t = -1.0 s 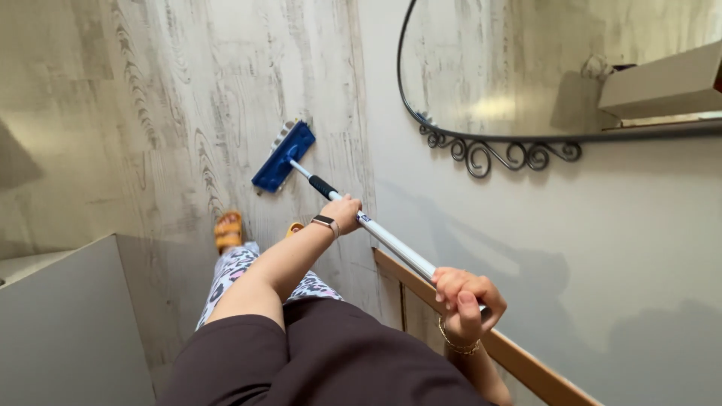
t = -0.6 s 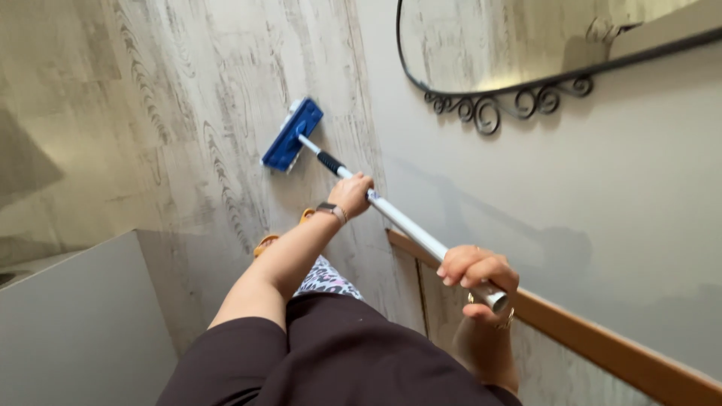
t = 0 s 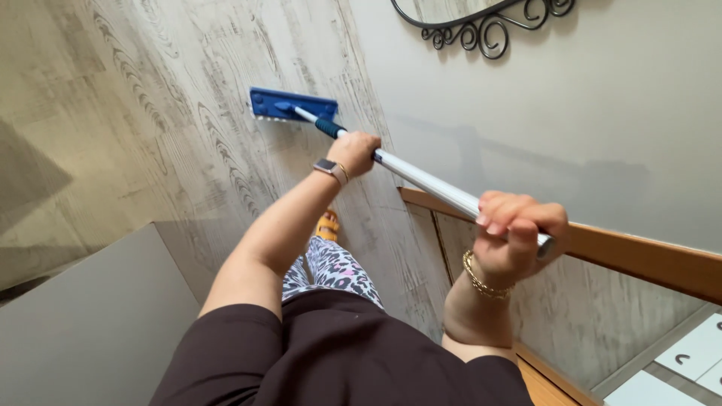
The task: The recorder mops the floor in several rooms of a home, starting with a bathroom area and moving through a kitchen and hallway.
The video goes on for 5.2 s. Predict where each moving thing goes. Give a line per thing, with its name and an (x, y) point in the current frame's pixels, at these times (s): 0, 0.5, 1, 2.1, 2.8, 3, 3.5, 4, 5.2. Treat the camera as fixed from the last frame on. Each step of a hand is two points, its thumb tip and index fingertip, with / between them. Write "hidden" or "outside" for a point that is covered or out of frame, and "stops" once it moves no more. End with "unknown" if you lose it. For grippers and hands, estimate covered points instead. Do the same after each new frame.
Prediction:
blue flat mop with silver handle: (329, 127) (344, 157) (347, 172) (283, 169) (200, 53) outside outside outside hidden
left hand: (371, 152)/(374, 153) (382, 182)/(384, 181) (382, 196)/(379, 192) (218, 146)/(225, 158) (76, 90)/(98, 97) outside/(20, 29) outside outside unknown
right hand: (526, 229)/(517, 225) (524, 256)/(518, 260) (503, 259)/(500, 266) (402, 166)/(392, 162) (246, 39)/(218, 43) outside outside outside unknown

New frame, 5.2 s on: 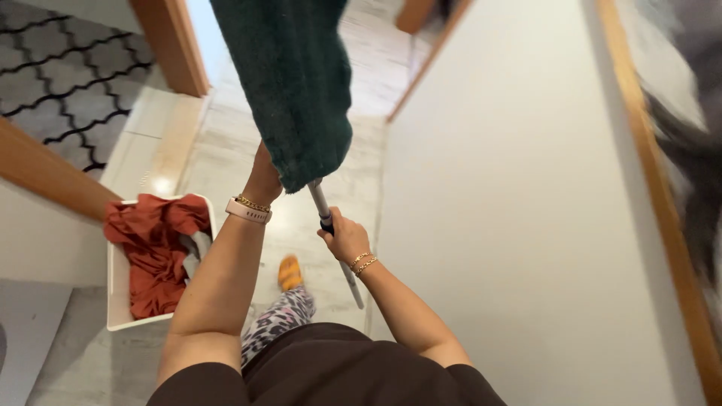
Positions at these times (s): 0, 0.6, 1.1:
blue flat mop with silver handle: (326, 221) (250, 87) outside
left hand: (284, 131)/(297, 129) (145, 17)/(159, 6) outside
right hand: (319, 229)/(328, 215) (251, 105)/(251, 89) (144, 3)/outside

